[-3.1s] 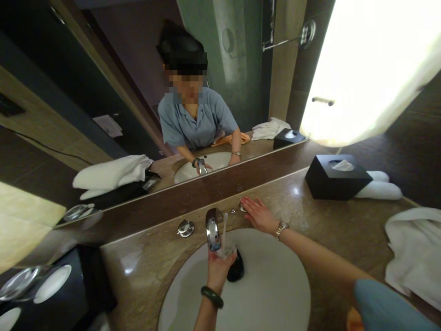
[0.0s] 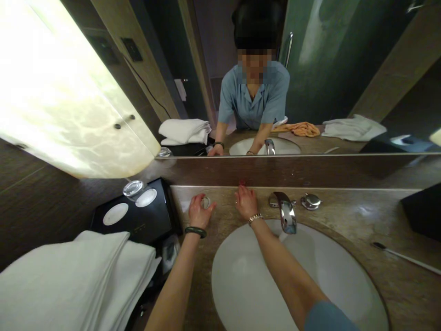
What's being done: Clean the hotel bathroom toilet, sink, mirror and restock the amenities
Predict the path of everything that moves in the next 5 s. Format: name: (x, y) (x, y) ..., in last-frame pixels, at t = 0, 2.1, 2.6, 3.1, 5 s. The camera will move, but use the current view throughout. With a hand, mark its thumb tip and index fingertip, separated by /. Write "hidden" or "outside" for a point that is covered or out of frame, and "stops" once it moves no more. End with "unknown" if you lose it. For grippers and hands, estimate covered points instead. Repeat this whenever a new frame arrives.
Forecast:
black soap dish: (288, 252) (288, 252) (268, 253) (271, 258) (319, 307)

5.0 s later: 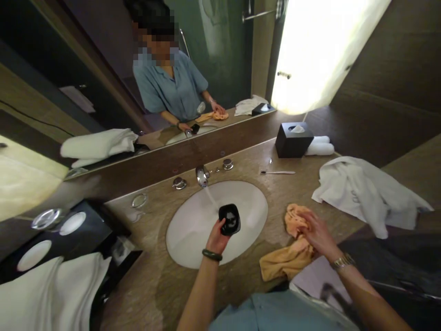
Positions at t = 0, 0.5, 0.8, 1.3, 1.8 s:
white toothbrush: (278, 173) (278, 173) (278, 173) (277, 168) (310, 167)
black soap dish: (229, 219) (254, 221) (269, 205) (246, 205) (219, 221)
orange cleaning cloth: (291, 246) (269, 253) (279, 241) (310, 223) (300, 235)
left hand: (227, 218)/(228, 214) (250, 208)/(256, 207) (261, 195)/(275, 198) (237, 198)/(244, 196) (207, 213)/(217, 209)
right hand: (303, 222)/(299, 213) (260, 237)/(254, 234) (290, 231)/(280, 228) (286, 168)/(283, 169) (302, 242)/(290, 222)

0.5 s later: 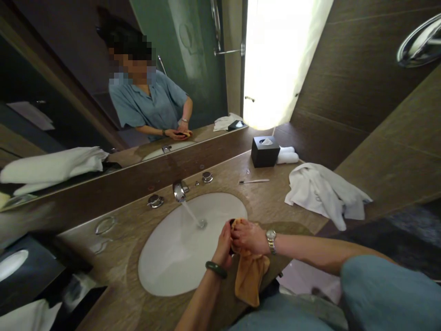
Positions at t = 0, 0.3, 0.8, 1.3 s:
white toothbrush: (254, 181) (254, 181) (253, 179) (279, 175)
black soap dish: (233, 234) (246, 215) (225, 218) (197, 238)
orange cleaning cloth: (249, 265) (258, 250) (285, 227) (278, 241)
left hand: (227, 220)/(234, 218) (239, 206)/(251, 207) (215, 212)/(222, 209) (184, 232)/(195, 226)
right hand: (239, 249)/(233, 247) (267, 238)/(258, 237) (261, 179)/(258, 180) (279, 247)/(266, 229)

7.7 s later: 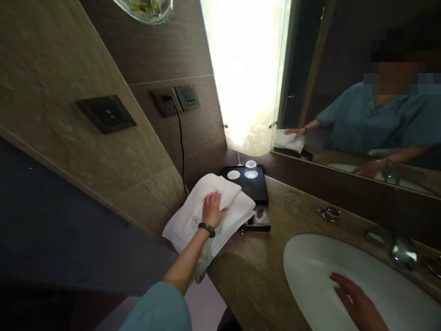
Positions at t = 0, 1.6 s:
left hand: (225, 206)/(223, 194) (181, 252)/(181, 237)
right hand: (336, 285)/(329, 278) outside

